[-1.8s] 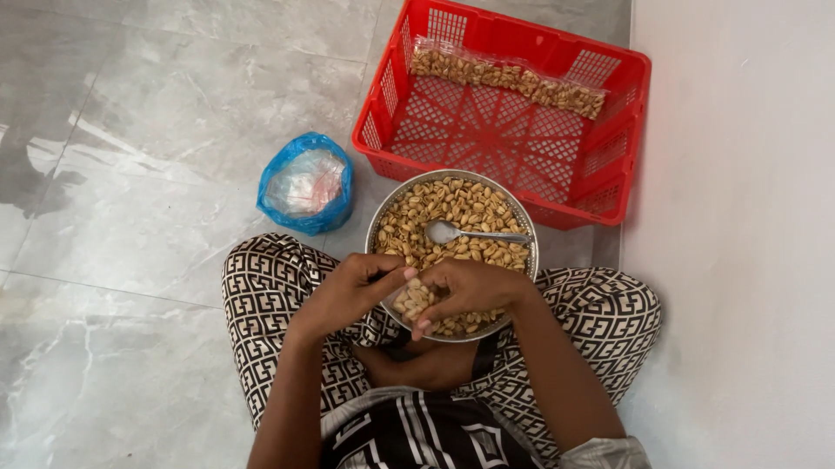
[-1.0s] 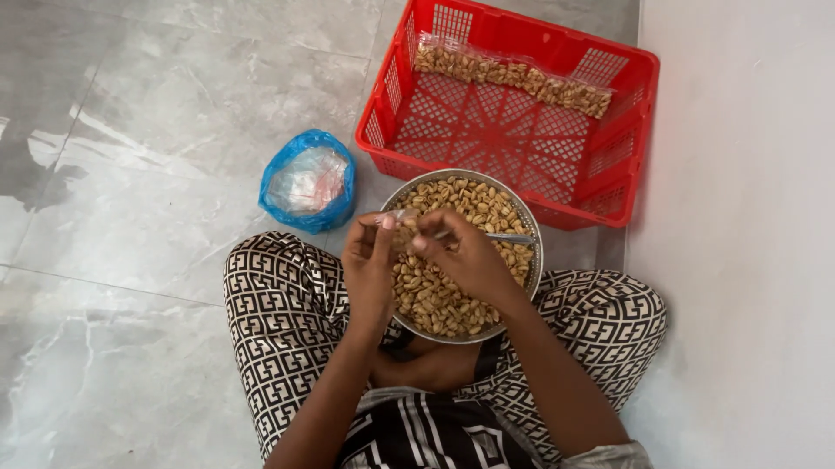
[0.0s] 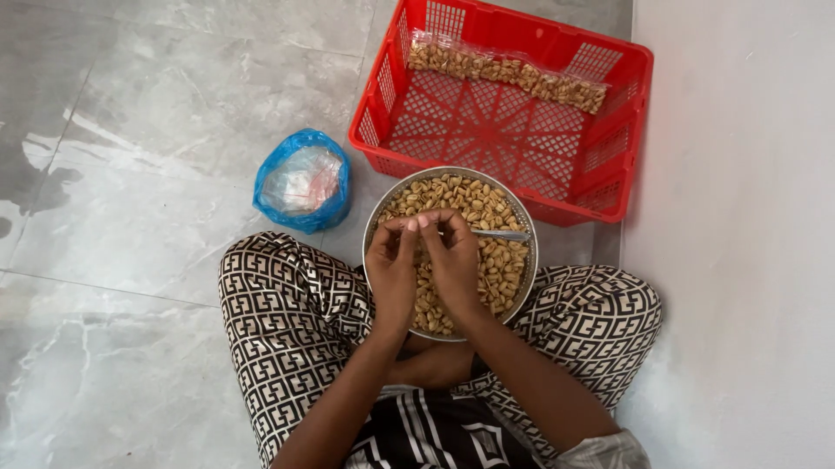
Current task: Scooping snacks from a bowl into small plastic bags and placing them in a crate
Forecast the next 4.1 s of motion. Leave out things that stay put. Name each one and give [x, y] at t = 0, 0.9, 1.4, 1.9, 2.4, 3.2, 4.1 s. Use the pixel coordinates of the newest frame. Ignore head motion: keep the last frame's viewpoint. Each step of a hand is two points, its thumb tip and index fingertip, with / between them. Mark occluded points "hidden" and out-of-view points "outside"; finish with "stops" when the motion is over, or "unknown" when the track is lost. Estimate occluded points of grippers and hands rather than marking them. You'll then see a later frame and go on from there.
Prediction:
left hand: [406, 219]/[418, 223] [412, 219]/[423, 222] [393, 223]/[413, 225] [392, 224]/[408, 208] [410, 214]/[410, 213] [414, 217]/[413, 220] [396, 217]/[407, 221]

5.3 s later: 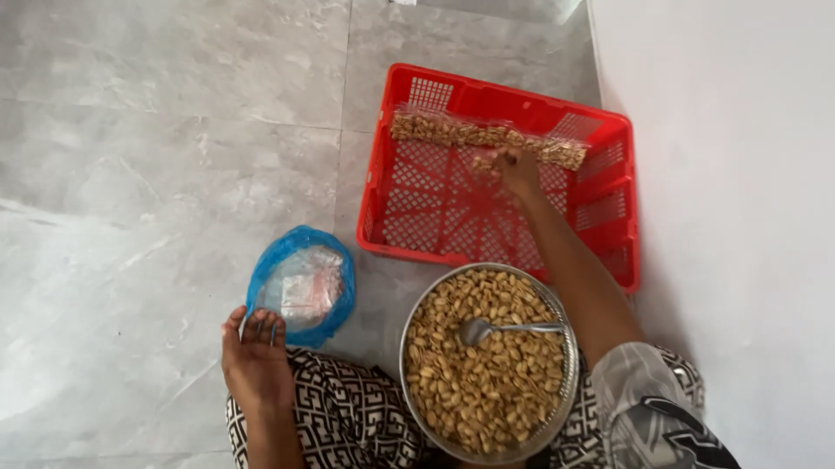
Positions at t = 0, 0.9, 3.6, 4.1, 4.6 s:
small clear plastic snack bag: [487, 163] [471, 139] [481, 183] stops
small clear plastic snack bag: hidden hidden hidden [298, 304] [367, 372]
left hand: [223, 325]/[243, 312] [232, 320]/[252, 308] [301, 291]/[298, 284] [289, 305]/[292, 299] [349, 370]/[350, 349]
right hand: [498, 154]/[494, 164] [486, 133]/[483, 132] unknown

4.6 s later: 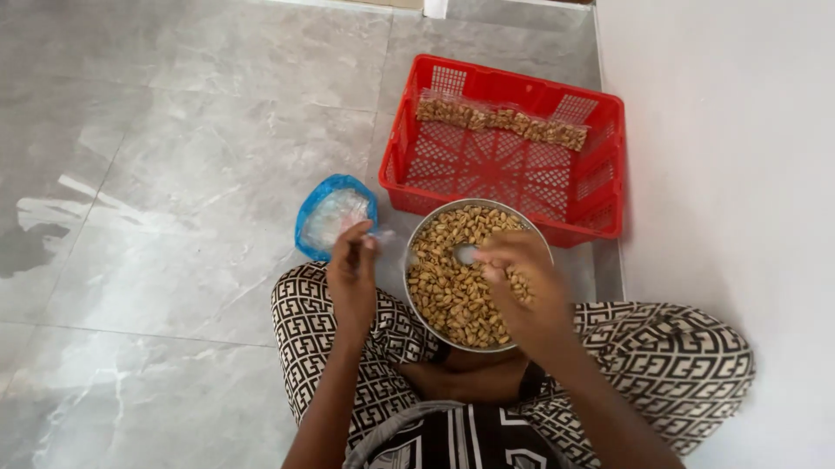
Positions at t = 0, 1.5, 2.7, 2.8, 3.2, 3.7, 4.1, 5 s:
small clear plastic snack bag: [381, 244] [439, 281] [431, 284] [437, 267] [542, 198] [480, 259] [474, 262] [449, 267]
metal spoon: [472, 254] [472, 254] [472, 254] [472, 254] [472, 254] [472, 254] [472, 254] [525, 240]
left hand: [368, 242]/[370, 222] [453, 288]/[438, 252] [405, 275]/[414, 276] [389, 270]/[401, 269] [392, 265]/[391, 247] [484, 276]/[479, 236] [485, 274]/[477, 240] [463, 274]/[452, 246]
right hand: [493, 269]/[481, 252] [456, 279]/[453, 266] [451, 277]/[445, 278] [461, 266]/[454, 270] [558, 215]/[541, 226] [487, 246]/[471, 270] [496, 258]/[477, 266] [543, 225]/[538, 228]

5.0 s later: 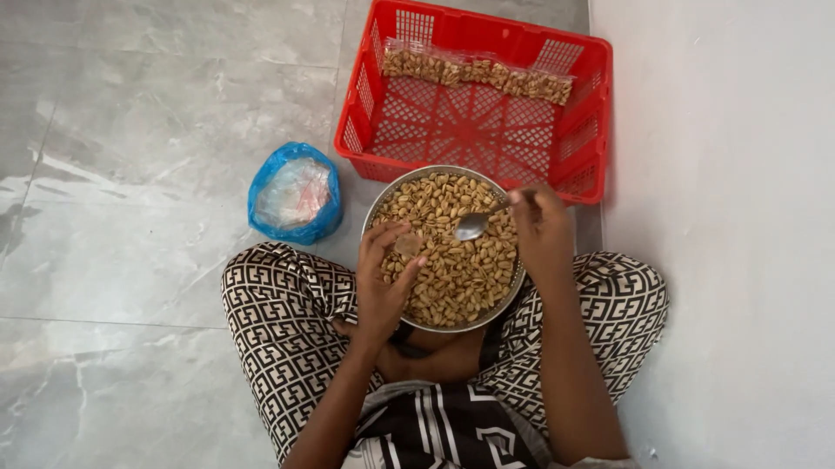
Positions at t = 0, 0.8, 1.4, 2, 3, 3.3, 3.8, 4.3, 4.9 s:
small clear plastic snack bag: [407, 248] [419, 248] [431, 247] [428, 247] [435, 248] [437, 252] [426, 253] [424, 255] [418, 257]
metal spoon: [493, 214] [494, 210] [478, 226] [502, 224] [493, 221] [487, 223] [487, 226] [486, 225] [488, 219]
left hand: [423, 254]/[409, 225] [433, 258]/[418, 228] [442, 259]/[428, 230] [441, 259]/[429, 229] [445, 263]/[429, 235] [448, 262]/[432, 236] [438, 261]/[428, 232] [433, 263]/[422, 235] [430, 263]/[419, 235]
right hand: [511, 197]/[507, 200] [528, 193]/[520, 187] [507, 229]/[499, 222] [509, 206]/[509, 203] [524, 217]/[517, 210] [524, 221]/[518, 215] [498, 214]/[494, 209] [505, 213]/[498, 208] [522, 204]/[513, 200]

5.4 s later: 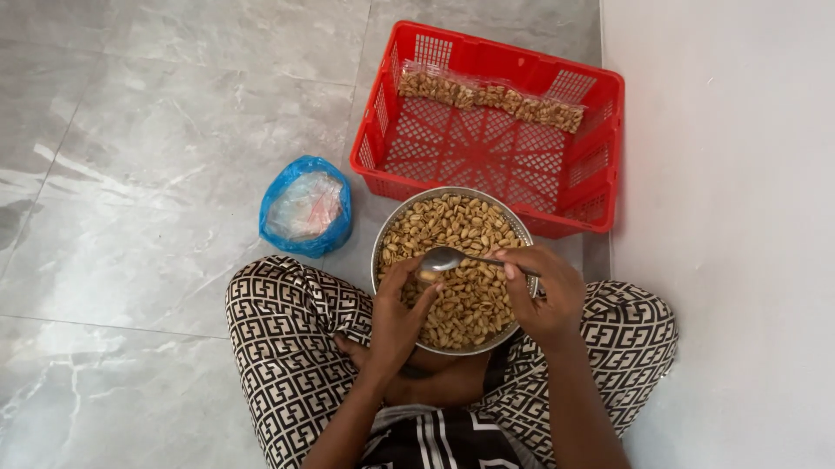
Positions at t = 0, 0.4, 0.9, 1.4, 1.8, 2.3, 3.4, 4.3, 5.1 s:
metal spoon: [478, 259] [493, 247] [503, 240] [489, 251] [517, 236] [505, 234] [498, 231] [495, 244] [510, 248]
left hand: [439, 283]/[426, 258] [441, 282]/[433, 257] [441, 283]/[433, 253] [441, 281]/[427, 255] [395, 262]/[409, 235] [435, 290]/[438, 253] [448, 304]/[447, 252] [388, 272]/[428, 247] [421, 274]/[448, 263]
right hand: [505, 259]/[493, 252] [504, 239]/[501, 231] [538, 230]/[528, 226] [519, 259]/[509, 252] [561, 227]/[549, 225] [549, 217]/[538, 217] [540, 218]/[528, 217] [526, 227]/[515, 227] [547, 247]/[534, 242]

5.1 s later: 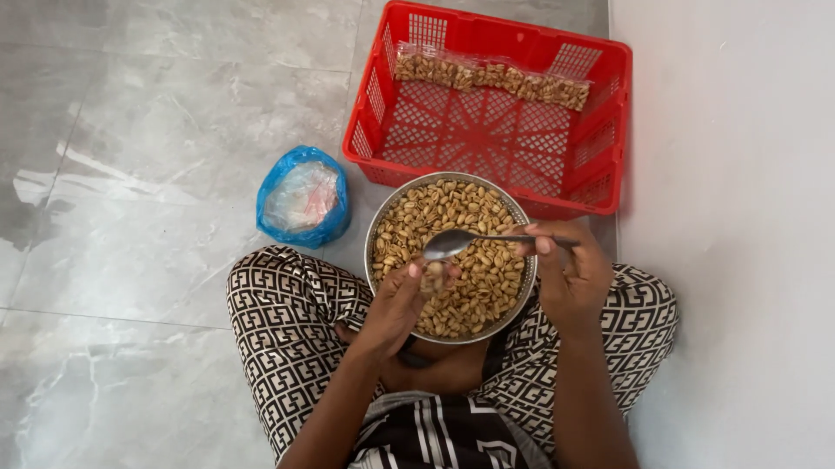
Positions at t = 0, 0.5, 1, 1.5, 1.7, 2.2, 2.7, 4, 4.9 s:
small clear plastic snack bag: [436, 275] [425, 273] [417, 266] [432, 264] [438, 265] [444, 257] [446, 250] [440, 246] [423, 235]
metal spoon: [493, 238] [507, 220] [479, 244] [471, 237] stops
left hand: [415, 264]/[445, 252] [430, 273]/[441, 255] [411, 260]/[427, 250] [442, 277]/[435, 248] [448, 278]/[439, 261] [443, 271]/[441, 257] [457, 259]/[454, 246] [431, 243]/[432, 226] [432, 247]/[417, 226]
right hand: [540, 235]/[526, 230] [550, 206]/[539, 204] [522, 215]/[531, 197] [453, 248]/[452, 249] [458, 244]/[457, 247] [470, 237]/[465, 241] [466, 239]/[462, 244] [442, 255]/[443, 239] [433, 260]/[438, 226]

